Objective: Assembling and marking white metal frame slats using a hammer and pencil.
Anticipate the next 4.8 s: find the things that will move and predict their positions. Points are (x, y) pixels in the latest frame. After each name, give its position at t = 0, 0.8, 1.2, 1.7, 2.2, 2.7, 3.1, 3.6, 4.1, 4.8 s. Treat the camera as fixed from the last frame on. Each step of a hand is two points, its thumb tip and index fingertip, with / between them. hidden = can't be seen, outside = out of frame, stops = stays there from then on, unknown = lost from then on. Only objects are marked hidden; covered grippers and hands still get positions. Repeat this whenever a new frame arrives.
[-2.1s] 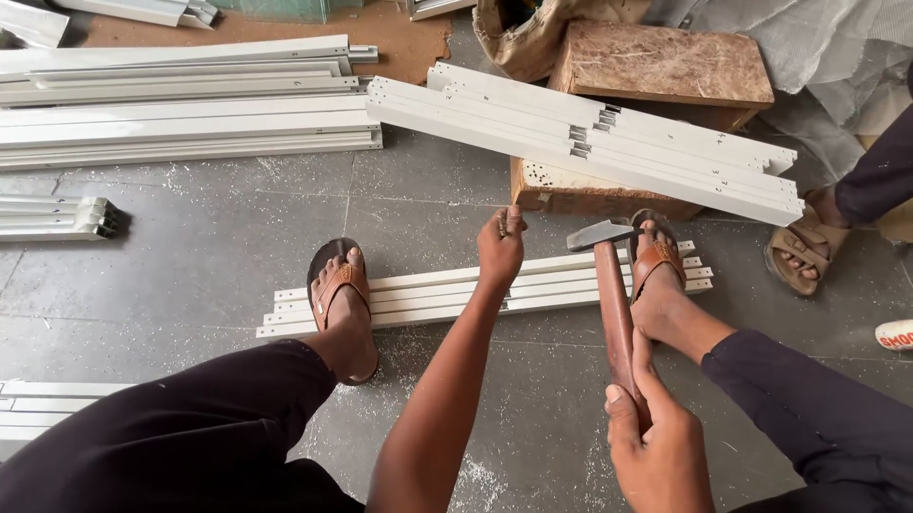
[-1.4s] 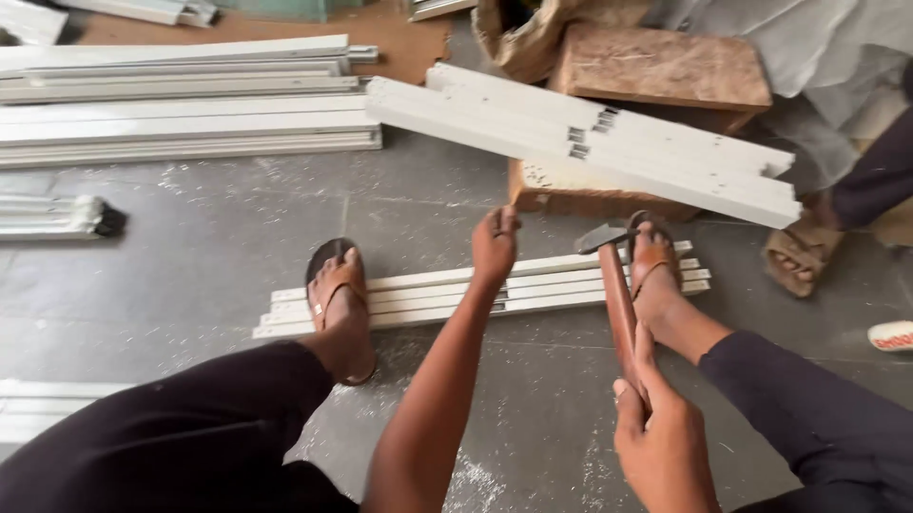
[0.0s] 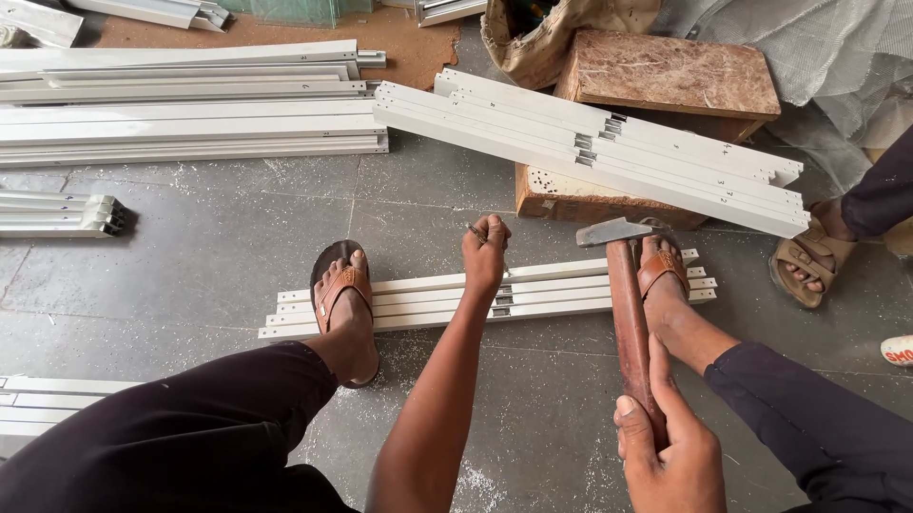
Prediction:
wooden-handled hammer: (628, 316) (579, 318) (652, 324) (671, 329) (599, 392) (562, 393) (554, 375) stops
thin yellow chisel tool: (488, 245) (534, 246) (552, 291) (567, 286) (481, 280) (464, 296) (460, 290) (473, 369) (441, 276) (421, 294)
left hand: (495, 215)/(506, 240) (548, 234)/(544, 235) (593, 294)/(593, 287) (606, 271)/(603, 268) (482, 219)/(484, 239) (500, 270)/(494, 268) (491, 265)/(490, 267) (509, 366)/(507, 371) (408, 236)/(434, 250) (368, 283)/(392, 283)
right hand: (618, 397)/(655, 334) (596, 400)/(607, 332) (643, 395)/(680, 329) (659, 400)/(693, 335) (595, 405)/(597, 387) (530, 412)/(565, 394) (525, 363)/(540, 349) (534, 362)/(537, 359) (505, 332)/(517, 326) (462, 311)/(467, 287)

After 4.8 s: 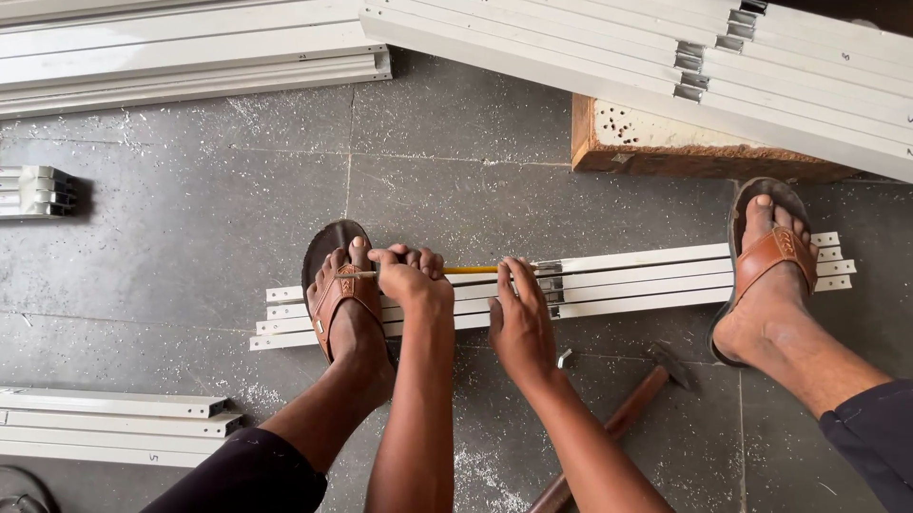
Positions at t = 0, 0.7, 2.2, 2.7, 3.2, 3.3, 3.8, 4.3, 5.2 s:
thin yellow chisel tool: (439, 271) (452, 282) (455, 284) (457, 270) (500, 244) (530, 240) (542, 402) (546, 401) (553, 425)
bundle of notched white slats: (549, 289) (549, 289) (549, 289) (549, 289) (549, 289) (549, 289) (549, 289) (536, 277) (502, 300)
left hand: (368, 251)/(400, 252) (388, 259)/(425, 263) (401, 251)/(431, 271) (401, 235)/(439, 251) (508, 172)/(510, 201) (546, 207)/(536, 248) (545, 377)/(513, 375) (449, 310)/(456, 244) (492, 285)/(481, 287)
right hand: (496, 298)/(504, 264) (493, 297)/(509, 263) (477, 299)/(480, 271) (481, 290)/(479, 262) (495, 328)/(503, 285) (504, 347)/(512, 309) (527, 400)/(532, 388) (542, 359)/(549, 361) (641, 302)/(618, 302)

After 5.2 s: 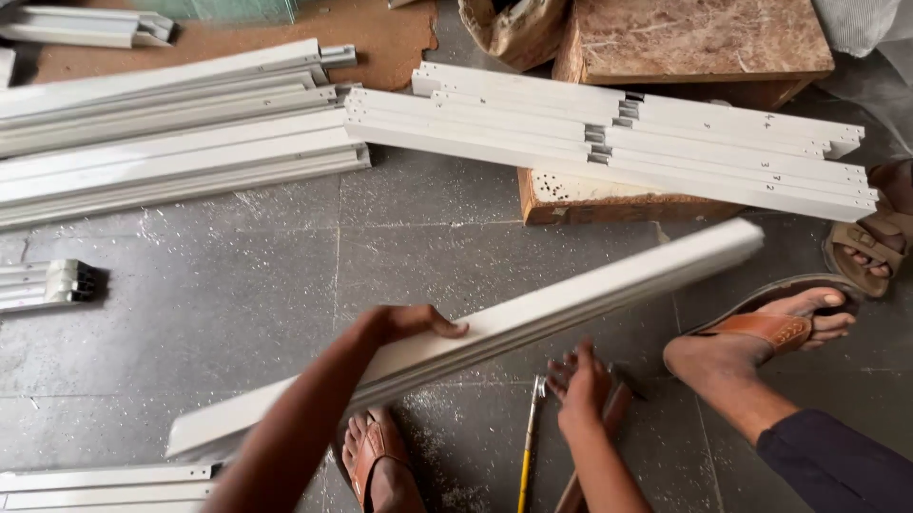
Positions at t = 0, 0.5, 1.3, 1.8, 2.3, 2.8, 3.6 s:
bundle of notched white slats: (471, 342) (484, 380) (491, 332) (614, 261) (594, 293) (568, 310) (432, 228)
left hand: (463, 335)/(457, 343) (462, 350)/(484, 394) (475, 347)/(461, 360) (573, 339)/(554, 234) (558, 347)/(525, 243) (533, 343)/(524, 248) (401, 309)/(386, 208)
right hand: (586, 341)/(572, 347) (566, 331)/(572, 359) (615, 293)/(580, 290) (674, 227)/(898, 97) (564, 314)/(594, 224) (502, 368)/(533, 251) (542, 395)/(558, 377)

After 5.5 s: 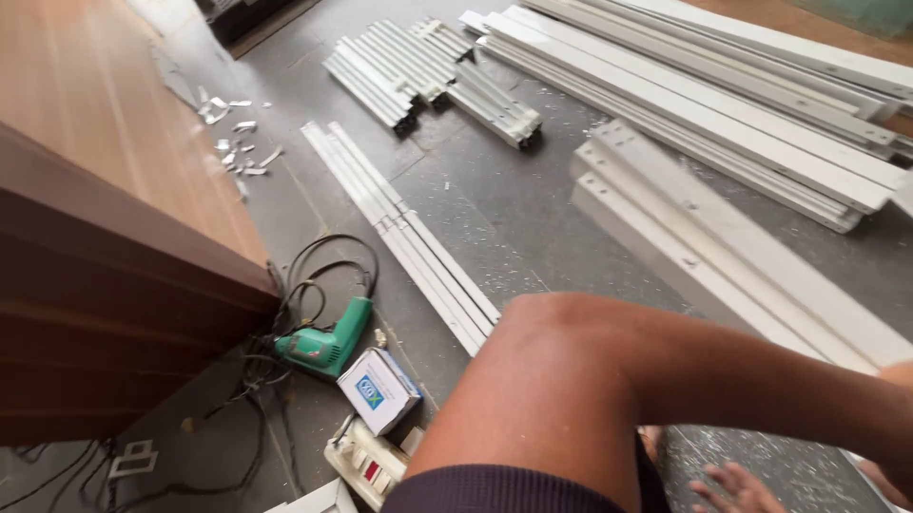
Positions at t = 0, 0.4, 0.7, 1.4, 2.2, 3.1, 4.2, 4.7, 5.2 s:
bundle of notched white slats: (770, 292) outside outside outside outside outside outside stops
bundle of white slats with marked rectangles: (399, 228) (399, 228) (399, 228) (399, 228) (399, 228) (399, 228) (399, 228) (434, 218) (567, 290)
left hand: (874, 469)/outside outside outside (819, 474)/(867, 411) (881, 427)/outside outside (626, 321)/(589, 297) (529, 318)/(564, 298) (728, 443)/(806, 392)
right hand: (766, 480)/(733, 459) outside outside outside outside outside (652, 429)/(664, 412) unknown

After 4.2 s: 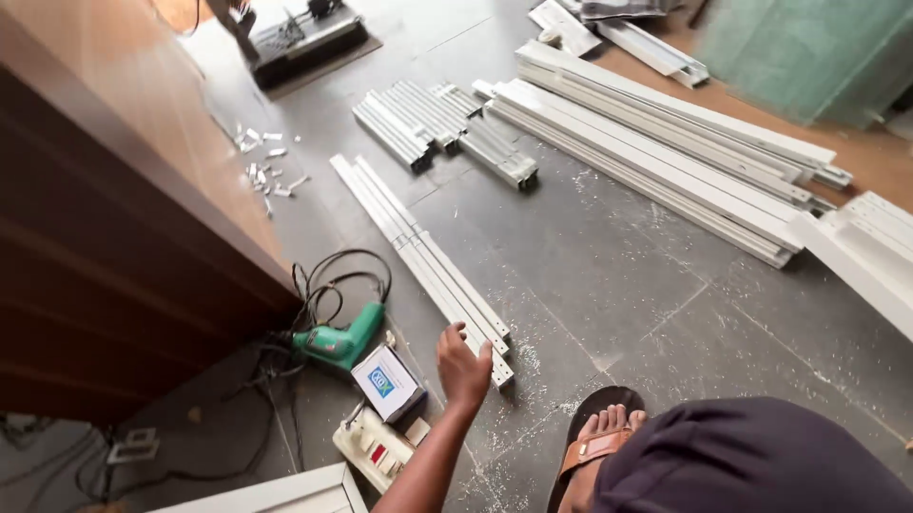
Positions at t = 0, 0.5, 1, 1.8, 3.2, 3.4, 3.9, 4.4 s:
bundle of white slats with marked rectangles: (409, 242) (317, 264) (443, 322) (571, 417) (672, 491) (665, 494) (664, 502) (666, 503)
left hand: (490, 343)/(461, 325) (412, 357)/(443, 336) (574, 447)/(620, 394) (502, 419)/(535, 370) (624, 398)/(650, 373) (621, 398)/(636, 392) (618, 430)/(641, 426) (612, 450)/(634, 425)

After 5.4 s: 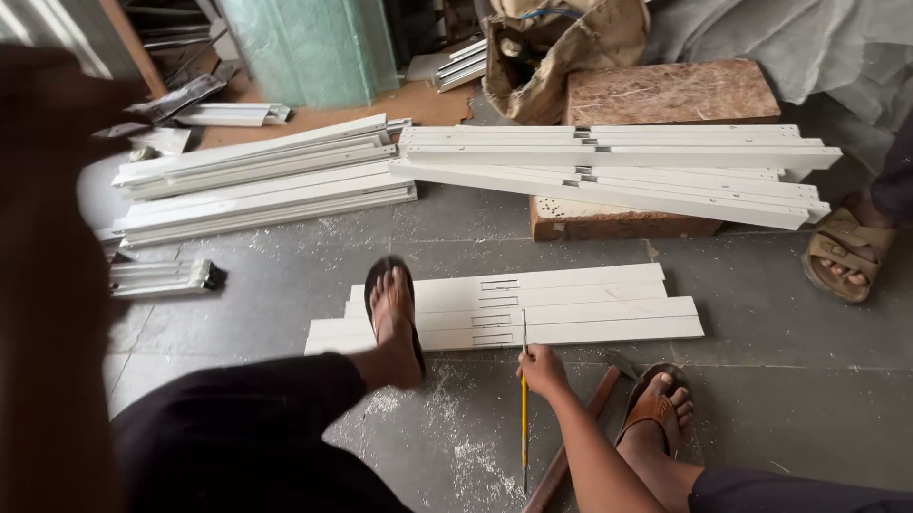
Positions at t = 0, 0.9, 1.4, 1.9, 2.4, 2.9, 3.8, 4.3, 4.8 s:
thin yellow chisel tool: (525, 399) (501, 322) (513, 320) (503, 332) (500, 315) (502, 335) hidden hidden (497, 279)
left hand: (181, 162)/(174, 123) (543, 214)/(520, 198) (543, 200)/(511, 182) (537, 198)/(509, 177) (533, 200)/(508, 178) (523, 211)/(503, 190) (517, 357)/(501, 310) unknown
right hand: (523, 356)/(522, 365) (514, 307)/(508, 312) (526, 308)/(515, 306) (525, 325)/(516, 310) (522, 319)/(509, 296) (528, 320)/(518, 320) (514, 347)/(516, 342) (499, 323)/(493, 319) (510, 276)/(498, 273)

